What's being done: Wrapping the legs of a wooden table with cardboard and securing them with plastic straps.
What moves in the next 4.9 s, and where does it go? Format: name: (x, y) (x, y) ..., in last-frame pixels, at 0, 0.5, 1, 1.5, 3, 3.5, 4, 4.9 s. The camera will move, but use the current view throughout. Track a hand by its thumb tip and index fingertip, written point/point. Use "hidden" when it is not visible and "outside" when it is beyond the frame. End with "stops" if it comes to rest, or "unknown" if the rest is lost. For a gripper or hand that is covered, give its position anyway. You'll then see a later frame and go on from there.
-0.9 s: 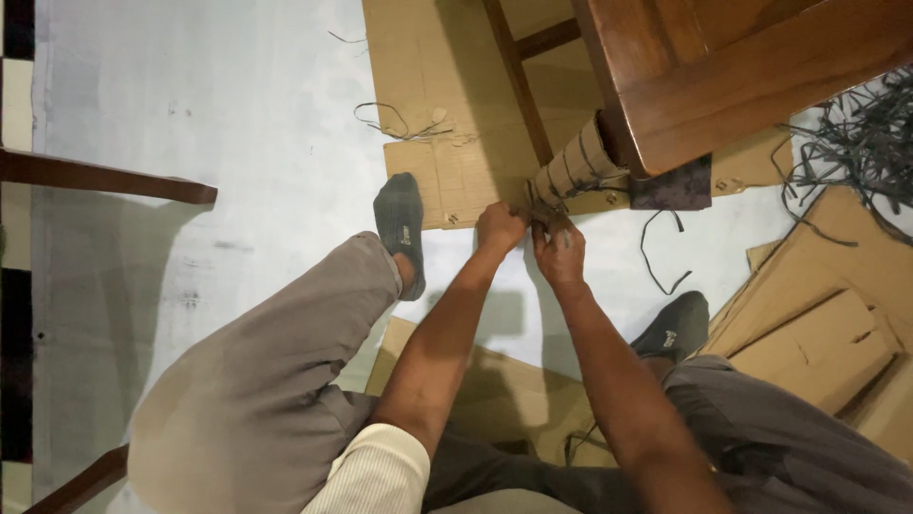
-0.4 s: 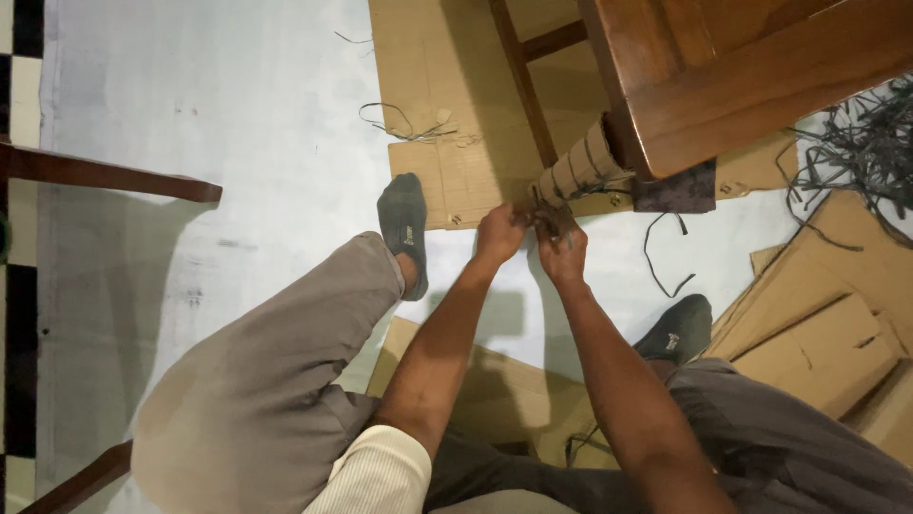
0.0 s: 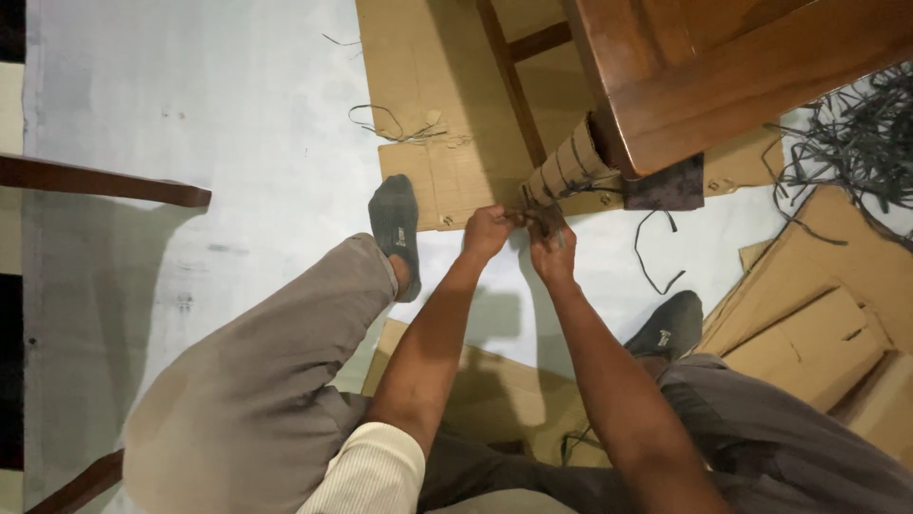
wooden table: (706, 64) (706, 64) (706, 64) (706, 64) outside outside outside outside
knotted black plastic strap: (526, 210) (525, 210) (525, 210) (533, 212) (604, 186) stops
large flat cardboard sheet: (456, 121) (456, 121) (456, 121) (456, 121) (456, 121) (456, 121) (456, 121) (552, 87)
left hand: (515, 220)/(518, 215) (518, 217)/(520, 216) (515, 212)/(512, 207) (517, 202)/(511, 197) outside unknown
right hand: (533, 222)/(532, 211) (533, 219)/(531, 210) (537, 222)/(538, 212) (543, 234)/(540, 231) (781, 79)/(867, 69) (657, 62)/(782, 65) (639, 59)/(769, 56) outside

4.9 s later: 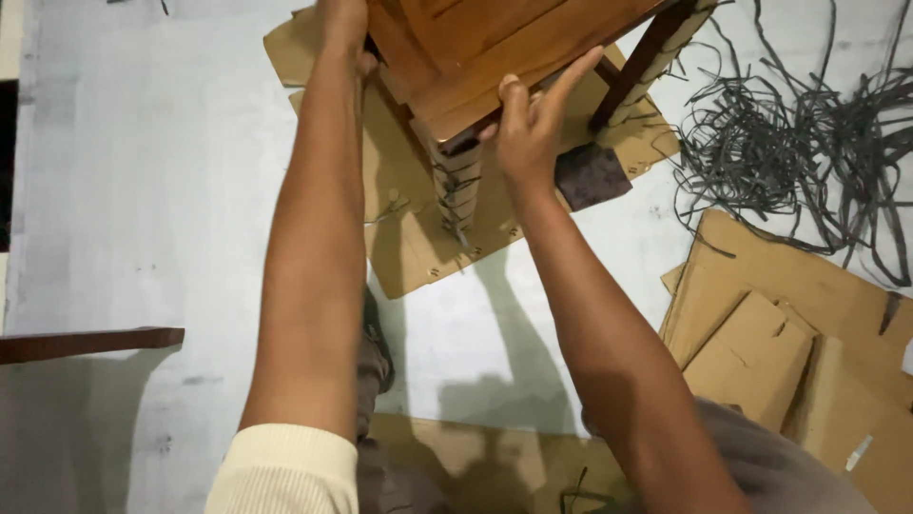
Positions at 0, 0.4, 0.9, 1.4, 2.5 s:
wooden table: (499, 46) (505, 46) (504, 56) (470, 61) (491, 62)
short black plastic strap: (579, 282) (579, 282) (579, 282) (579, 282) (590, 296)
large flat cardboard sheet: (464, 164) (462, 162) (451, 179) (451, 194) (488, 187)
left hand: outside outside (445, 26)/(405, 35) (481, 83)/(422, 118) (605, 323)/(606, 324)
right hand: (519, 81)/(601, 53) (562, 74)/(636, 40) (647, 38)/outside (676, 43)/(675, 17) (765, 380)/(815, 388)

